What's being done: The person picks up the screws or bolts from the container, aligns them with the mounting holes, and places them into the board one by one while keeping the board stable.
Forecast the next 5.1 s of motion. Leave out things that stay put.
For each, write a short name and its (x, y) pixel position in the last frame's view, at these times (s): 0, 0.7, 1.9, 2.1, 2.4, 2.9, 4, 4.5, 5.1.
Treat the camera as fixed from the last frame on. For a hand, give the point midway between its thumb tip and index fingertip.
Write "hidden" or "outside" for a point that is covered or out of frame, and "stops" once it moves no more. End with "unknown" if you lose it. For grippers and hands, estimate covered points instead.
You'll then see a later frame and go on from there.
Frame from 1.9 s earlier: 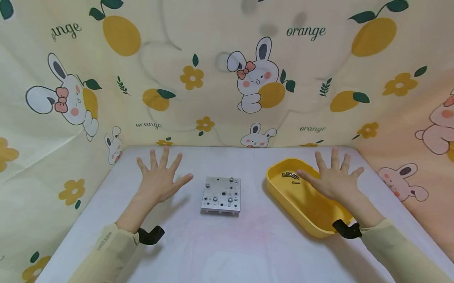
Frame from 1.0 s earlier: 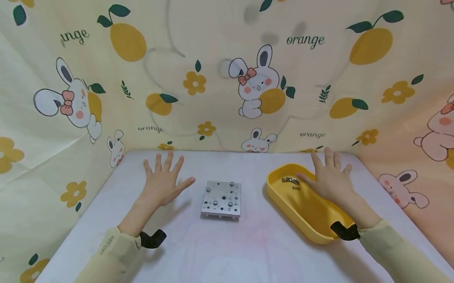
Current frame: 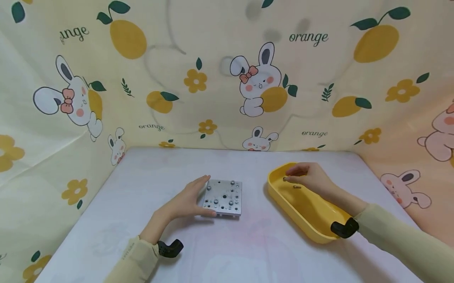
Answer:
small silver screw: (297, 187) hidden hidden hidden hidden (284, 181) (228, 183) (207, 199) (207, 203)
right hand: (291, 176) (296, 180) (287, 187) (286, 186) (285, 185) (288, 178) (234, 178) (211, 193) (210, 198)

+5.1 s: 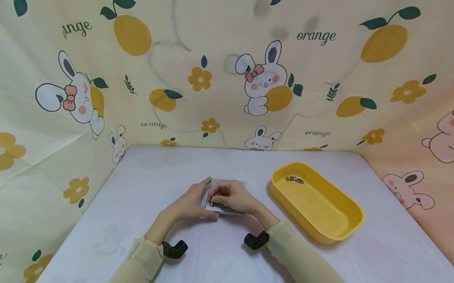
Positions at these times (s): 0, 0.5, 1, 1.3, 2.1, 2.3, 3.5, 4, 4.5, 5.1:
large silver bolt: (289, 178) (289, 178) (289, 178) (289, 178) (289, 178) (289, 178) (286, 181) (285, 183) (285, 180) (281, 170)
right hand: (215, 198) (215, 198) (215, 199) (215, 201) (261, 166) (288, 156) (290, 182) (289, 185) (291, 181) (287, 169)

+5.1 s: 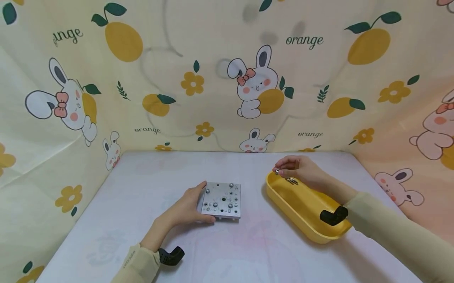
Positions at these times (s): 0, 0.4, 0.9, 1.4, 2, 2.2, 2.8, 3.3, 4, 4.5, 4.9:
large silver bolt: (275, 171) (258, 169) (231, 184) (222, 197) (218, 194) (212, 195) (212, 194) (221, 193) (223, 199) stops
right hand: (281, 170) (264, 168) (238, 181) (228, 194) (223, 191) (216, 191) (216, 190) (225, 188) (225, 192) (248, 172) (292, 164)

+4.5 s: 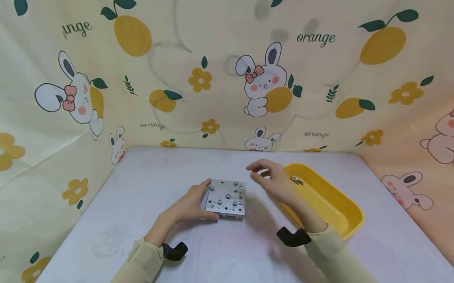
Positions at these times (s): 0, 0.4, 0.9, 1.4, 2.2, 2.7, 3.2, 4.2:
medium silver screw: hidden hidden hidden hidden (286, 183) (286, 183) (288, 174) (246, 188)
right hand: (254, 171) (298, 164) (300, 177) (295, 182) (291, 187) (292, 183) (291, 171) (251, 182)

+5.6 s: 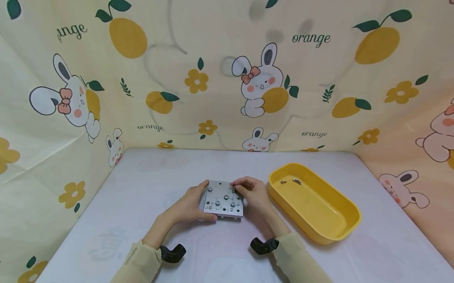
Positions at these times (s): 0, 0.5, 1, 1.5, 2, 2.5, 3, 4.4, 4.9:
short silver screw: (283, 182) (283, 182) (283, 182) (283, 182) (283, 182) (283, 183) (281, 185) (229, 193) (223, 205)
right hand: (239, 184) (238, 185) (241, 179) (289, 160) (293, 177) (287, 181) (284, 184) (235, 190) (229, 202)

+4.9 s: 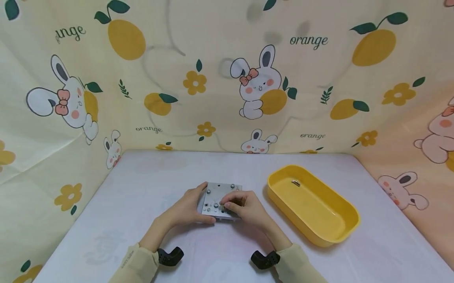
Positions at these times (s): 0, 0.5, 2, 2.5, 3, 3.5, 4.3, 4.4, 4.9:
silver screw: (296, 183) (296, 183) (296, 183) (296, 183) (296, 183) (291, 183) (286, 190) stops
right hand: (227, 204) (226, 208) (272, 174) (301, 174) (297, 180) (295, 183) (290, 190) stops

